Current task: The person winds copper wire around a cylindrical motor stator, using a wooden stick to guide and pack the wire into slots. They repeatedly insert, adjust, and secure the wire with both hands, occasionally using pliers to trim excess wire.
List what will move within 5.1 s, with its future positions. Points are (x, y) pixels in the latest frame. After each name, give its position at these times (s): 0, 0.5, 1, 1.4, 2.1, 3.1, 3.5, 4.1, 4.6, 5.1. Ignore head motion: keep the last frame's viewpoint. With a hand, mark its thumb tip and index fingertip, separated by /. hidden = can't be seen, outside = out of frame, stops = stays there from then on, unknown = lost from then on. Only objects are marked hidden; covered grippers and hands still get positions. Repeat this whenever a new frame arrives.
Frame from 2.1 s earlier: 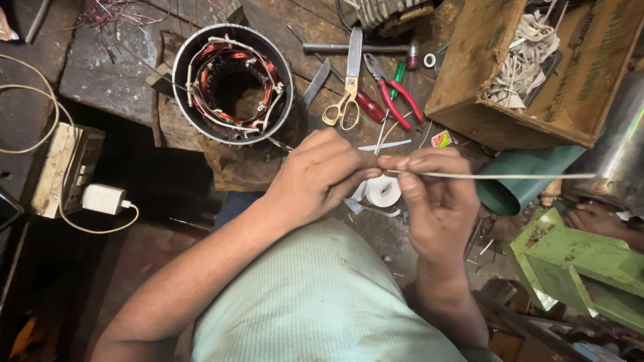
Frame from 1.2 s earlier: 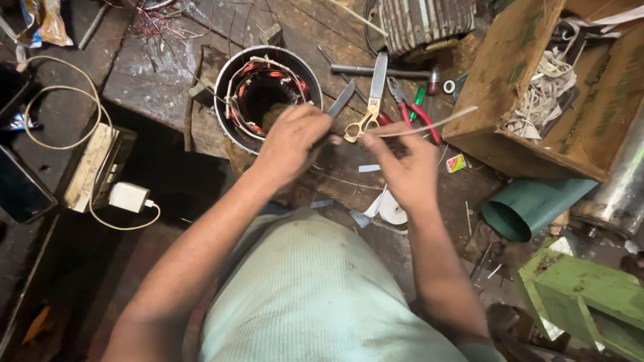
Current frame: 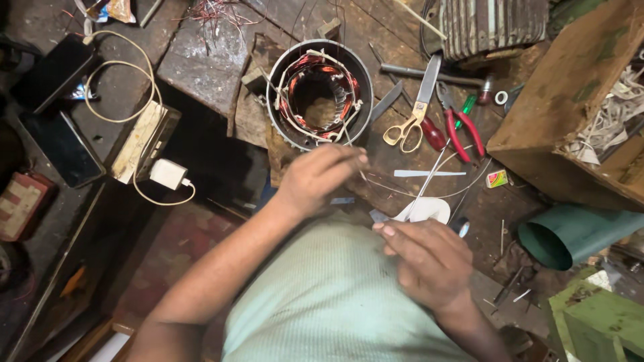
motor stator with copper windings: (319, 96) (314, 99) (312, 95) (308, 93) (314, 101) (338, 101) stops
thin white insulation sleeve piece: (358, 167) (288, 144) stops
left hand: (357, 186)/(364, 158) (339, 144)/(347, 132) (330, 155)/(334, 139) (291, 167)/(263, 141) (279, 138)/(245, 101) (332, 58)/(352, 32) (342, 91)/(359, 48) (248, 31)/(232, 29) (323, 188)/(317, 176) (296, 183)/(290, 172)
right hand: (396, 238)/(387, 225) (403, 246)/(397, 234) (433, 209)/(475, 183) (399, 201)/(409, 176) (374, 157)/(383, 134) (336, 189)/(353, 164) (363, 193)/(377, 174) (426, 136)/(417, 133) (367, 181)/(366, 168) (384, 208)/(385, 196)

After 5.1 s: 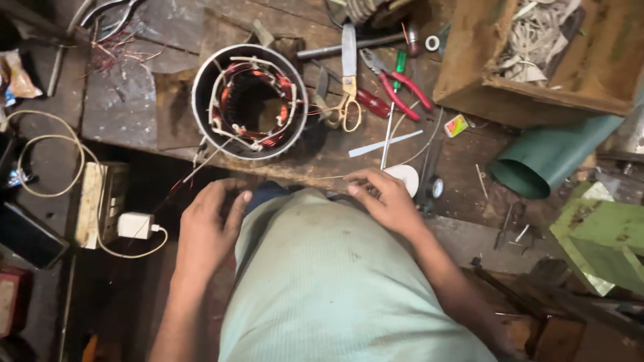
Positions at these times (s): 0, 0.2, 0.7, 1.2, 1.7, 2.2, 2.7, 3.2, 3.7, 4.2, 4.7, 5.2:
long white insulation sleeving: hidden hidden hidden hidden hidden hidden (451, 137) (344, 143) (318, 185) (384, 197) (341, 178) (347, 168)
left hand: (248, 195)/(239, 186) (257, 198)/(248, 187) (255, 201)/(250, 188) (229, 194)/(224, 182) (189, 79)/(190, 66) (190, 109)/(194, 100) (184, 134)/(186, 123) (257, 205)/(268, 188) (312, 214)/(308, 206) (292, 242)/(296, 225) (219, 164)/(213, 149) (222, 161)/(238, 134)
right hand: (351, 190)/(349, 177) (354, 193)/(352, 182) (410, 164)/(410, 155) (349, 184)/(351, 175) (306, 179)/(322, 149) (469, 166)/(470, 144) (351, 105)/(362, 87) (328, 231)/(327, 224) (332, 262)/(331, 254) (428, 187)/(446, 161) (314, 179)/(310, 167) (296, 170)/(283, 151)

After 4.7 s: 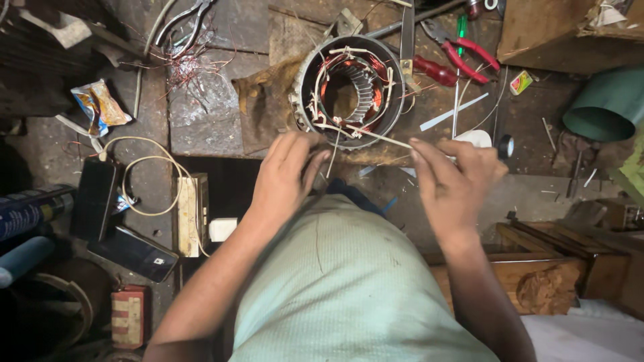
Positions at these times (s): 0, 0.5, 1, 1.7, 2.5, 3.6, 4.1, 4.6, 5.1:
brass-handled scissors: (406, 65) (406, 65) (406, 65) (406, 65) hidden (430, 153) (440, 127) stops
thin white insulation sleeve piece: (333, 156) (333, 156) (389, 157) hidden hidden (420, 183) stops
long white insulation sleeving: (428, 151) (441, 139) (456, 164) (445, 146) hidden (547, 47) stops
short cream insulation sleeve piece: hidden hidden hidden hidden hidden hidden (485, 148) (581, 156) (561, 161)
left hand: (325, 155)/(320, 142) (327, 153)/(343, 124) (356, 152)/(371, 137) (414, 154)/(415, 141) outside (407, 159)/(398, 152) (396, 222)/(416, 199) (453, 204)/(459, 195) (454, 198)/(462, 186)
right hand: (414, 155)/(413, 144) (401, 149)/(390, 133) (403, 167)/(396, 149) (416, 164)/(423, 157) (417, 123)/(409, 127) (436, 179)/(445, 170) (466, 168)/(458, 170) (504, 167)/(505, 157) (489, 181)/(493, 165)

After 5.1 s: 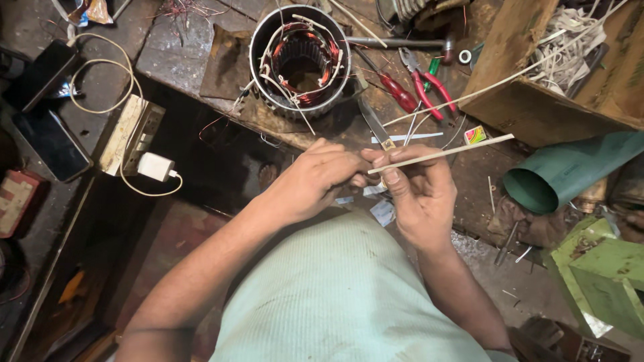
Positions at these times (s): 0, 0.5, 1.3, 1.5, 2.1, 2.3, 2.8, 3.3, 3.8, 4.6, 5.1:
short cream insulation sleeve piece: (441, 154) (424, 156) (371, 95) (354, 101) (306, 90) (293, 82) (291, 77) (291, 77) (312, 93) (283, 89) (281, 94)
left hand: (358, 186)/(366, 172) (307, 137)/(323, 116) (303, 108)/(325, 93) (306, 110)/(324, 89) (303, 101)/(306, 93) (295, 100)/(302, 70) (269, 137)/(266, 134) (273, 127)/(266, 134) (271, 133)/(264, 130) (265, 142)/(264, 142) (266, 143)/(252, 131)
right hand: (387, 170)/(395, 157) (375, 154)/(381, 149) (342, 105)/(349, 100) (326, 104)/(337, 108) (362, 130)/(359, 127) (326, 148)/(329, 138) (305, 129)/(303, 114) (305, 131)/(302, 115) (339, 122)/(335, 109) (295, 108)/(292, 86) (300, 106)/(291, 96)

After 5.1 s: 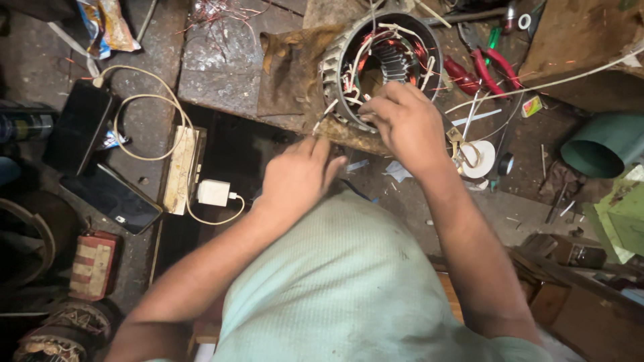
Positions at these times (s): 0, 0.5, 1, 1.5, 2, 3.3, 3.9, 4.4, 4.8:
long white insulation sleeving: (548, 83) (548, 83) (548, 83) (548, 83) (548, 83) (574, 81) outside outside outside
short cream insulation sleeve piece: (366, 116) (370, 112) (350, 128) (344, 136) (339, 138) (336, 131) stops
left hand: (342, 162)/(322, 150) (335, 136)/(335, 124) (324, 161)/(328, 155) (307, 178)/(315, 167) (298, 186)/(297, 175) (332, 152)/(324, 141) (337, 62)/(328, 27) (358, 44)/(351, 12) (375, 46)/(373, 26)
right hand: (374, 118)/(366, 110) (368, 115)/(367, 107) (379, 125)/(365, 110) (366, 116)/(366, 99) (368, 117)/(366, 108) (518, 111)/(512, 89) (418, 59)/(414, 43) (412, 47)/(402, 29) (438, 42)/(442, 21)

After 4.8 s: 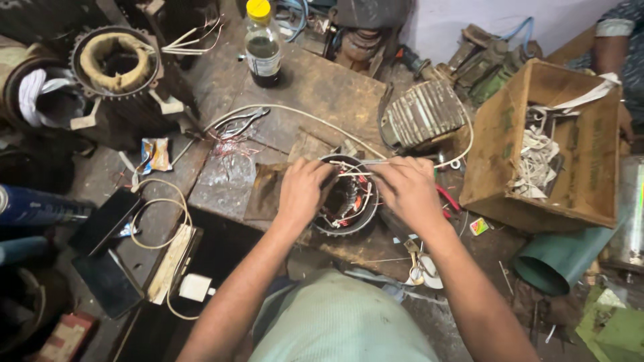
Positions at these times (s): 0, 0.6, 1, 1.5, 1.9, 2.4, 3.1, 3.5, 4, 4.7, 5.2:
brass-handled scissors: (413, 249) (413, 249) (413, 249) (412, 252) (415, 261) (449, 280) (452, 259) (453, 246) hidden hidden hidden
long white insulation sleeving: (458, 158) (467, 185) (483, 213) (468, 206) (475, 195) (483, 192) (438, 167) stops
cream insulation sleeve piece: hidden hidden hidden hidden hidden hidden (449, 280) (538, 250) (512, 224) (461, 257) (444, 206)
left hand: (336, 181)/(333, 169) (357, 197)/(360, 178) (404, 225)/(404, 213) (418, 239)/(419, 226) (420, 228)/(417, 219) (462, 244)/(459, 237) (464, 314)/(479, 315) (378, 161)/(361, 136) (397, 205)/(397, 196) (386, 206)/(389, 185) (348, 187)/(359, 178)
right hand: (374, 180)/(373, 168) (395, 193)/(402, 185) (414, 229)/(425, 227) (413, 271)/(418, 256) (417, 278)/(407, 276) (444, 300)/(435, 305) (467, 288)/(448, 278) (488, 278)/(485, 272) (438, 211)/(448, 203) (403, 217)/(412, 214) (394, 194)/(395, 190)

